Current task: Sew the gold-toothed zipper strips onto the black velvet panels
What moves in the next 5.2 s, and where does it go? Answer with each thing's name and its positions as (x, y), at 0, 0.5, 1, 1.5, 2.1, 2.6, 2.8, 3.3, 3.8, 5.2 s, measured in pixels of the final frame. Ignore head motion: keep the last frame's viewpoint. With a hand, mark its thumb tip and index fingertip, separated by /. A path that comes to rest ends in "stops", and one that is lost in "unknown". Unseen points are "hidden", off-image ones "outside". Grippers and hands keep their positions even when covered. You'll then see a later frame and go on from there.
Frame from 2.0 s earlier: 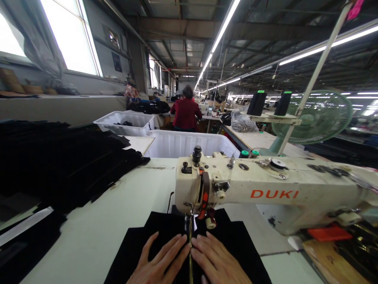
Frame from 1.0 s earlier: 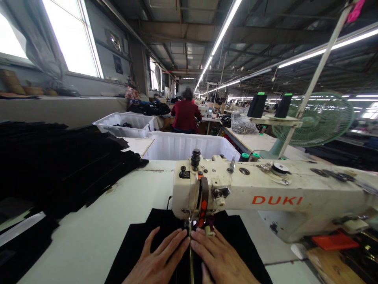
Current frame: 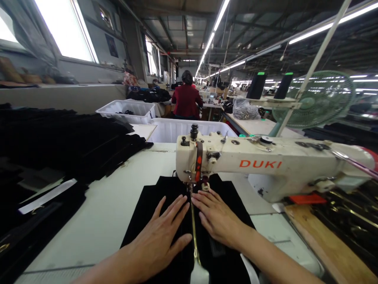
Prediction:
left hand: (190, 243)/(195, 209) (175, 277)/(196, 249) (165, 278)/(186, 249) (163, 271)/(181, 242) (172, 278)/(190, 253) (175, 278)/(192, 254) (176, 279)/(191, 253) (175, 278)/(190, 250) outside/(192, 260) unknown
right hand: (201, 216)/(189, 202) (199, 275)/(190, 245) (202, 255)/(194, 258) (202, 250)/(197, 257) (204, 261)/(191, 253) outside outside/(209, 265) (211, 265)/(204, 263) (206, 276)/(201, 256) (196, 255)/(195, 261)

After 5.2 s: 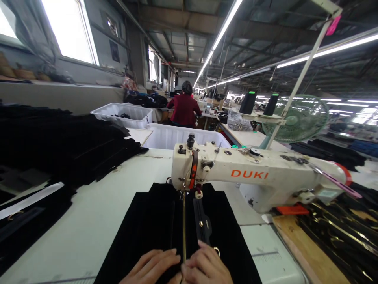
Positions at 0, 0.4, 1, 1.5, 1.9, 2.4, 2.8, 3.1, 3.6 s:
black velvet panel pair with gold zipper: (183, 237) (183, 225) (182, 210) (177, 197) (173, 197) (178, 195) (173, 197) stops

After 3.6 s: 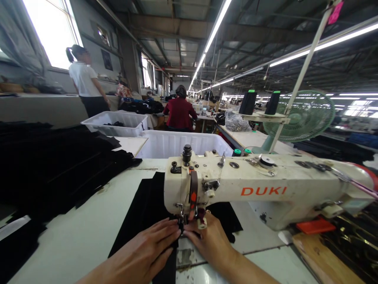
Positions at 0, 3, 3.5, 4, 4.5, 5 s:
black velvet panel with white strip and gold ring: (13, 251) hidden hidden outside stops
gold-toothed zipper strip: hidden hidden outside outside (183, 276) (188, 272)
right hand: (186, 232)/(184, 230) outside/(209, 270) outside outside (192, 262)/(177, 252) (188, 277)/(192, 248)

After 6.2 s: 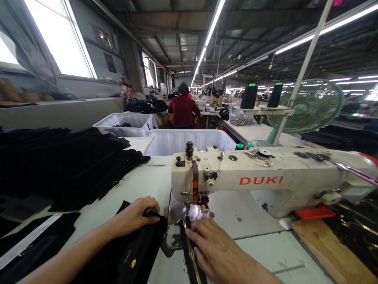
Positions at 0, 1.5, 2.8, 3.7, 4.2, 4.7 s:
black velvet panel with white strip and gold ring: (130, 252) (160, 234) (154, 228) (156, 224) (155, 226) hidden
gold-toothed zipper strip: (191, 259) (194, 250) (193, 240) (194, 238) (195, 238) (199, 273)
left hand: (160, 217)/(159, 213) (186, 255)/(192, 222) (180, 244)/(191, 219) (175, 242)/(191, 219) (177, 242)/(192, 219) unknown
right hand: (196, 251)/(186, 234) (197, 254)/(188, 235) (191, 228)/(187, 215) (193, 227)/(188, 212) (199, 225)/(188, 215) outside

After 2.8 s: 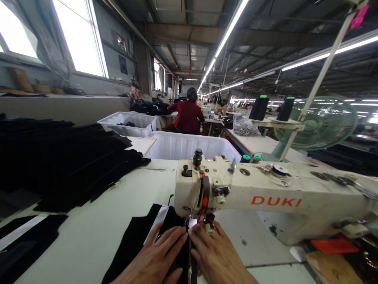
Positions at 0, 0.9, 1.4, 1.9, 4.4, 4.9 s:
black velvet panel with white strip and gold ring: (152, 252) (153, 250) (153, 251) hidden (155, 243) (151, 253)
gold-toothed zipper strip: (191, 264) (192, 261) (193, 262) outside (192, 255) (191, 264)
right hand: (189, 248)/(186, 232) (191, 247)/(187, 228) (198, 244)/(186, 230) outside (203, 250)/(196, 234) (201, 230)/(196, 228)

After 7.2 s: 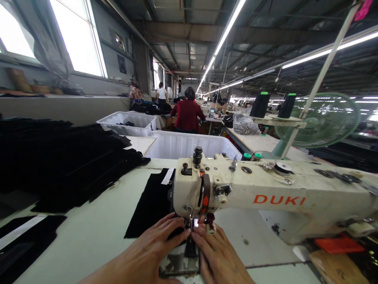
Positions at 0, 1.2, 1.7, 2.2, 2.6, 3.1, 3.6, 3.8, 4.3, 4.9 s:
black velvet panel with white strip and gold ring: (159, 205) (243, 245) (237, 274) (238, 273) (232, 262) (228, 254) (230, 254) (231, 254) (229, 242) (233, 258)
gold-toothed zipper strip: (191, 222) (201, 251) (192, 270) (192, 269) (191, 260) (191, 258) (191, 257) (192, 258) (192, 248) (191, 260)
plain black velvet panel: hidden (75, 189) (107, 241) (149, 270) (150, 259) (149, 256) (150, 252) (151, 254) (153, 245) (148, 257)
left hand: outside/(191, 233) (97, 175)/(93, 174) (121, 247)/(128, 239) outside/(190, 271) outside/(192, 252) (180, 268)/(197, 251) (183, 273)/(193, 241) (184, 271)/(194, 249) (183, 261)/(195, 245) (182, 278)/(194, 253)
right hand: (207, 253)/(190, 234) (207, 282)/(198, 247) outside/(186, 264) outside/(188, 265) (199, 274)/(189, 250) (195, 261)/(187, 242) (195, 252)/(188, 232) (194, 259)/(188, 239) (194, 247)/(191, 228) (198, 266)/(190, 249)

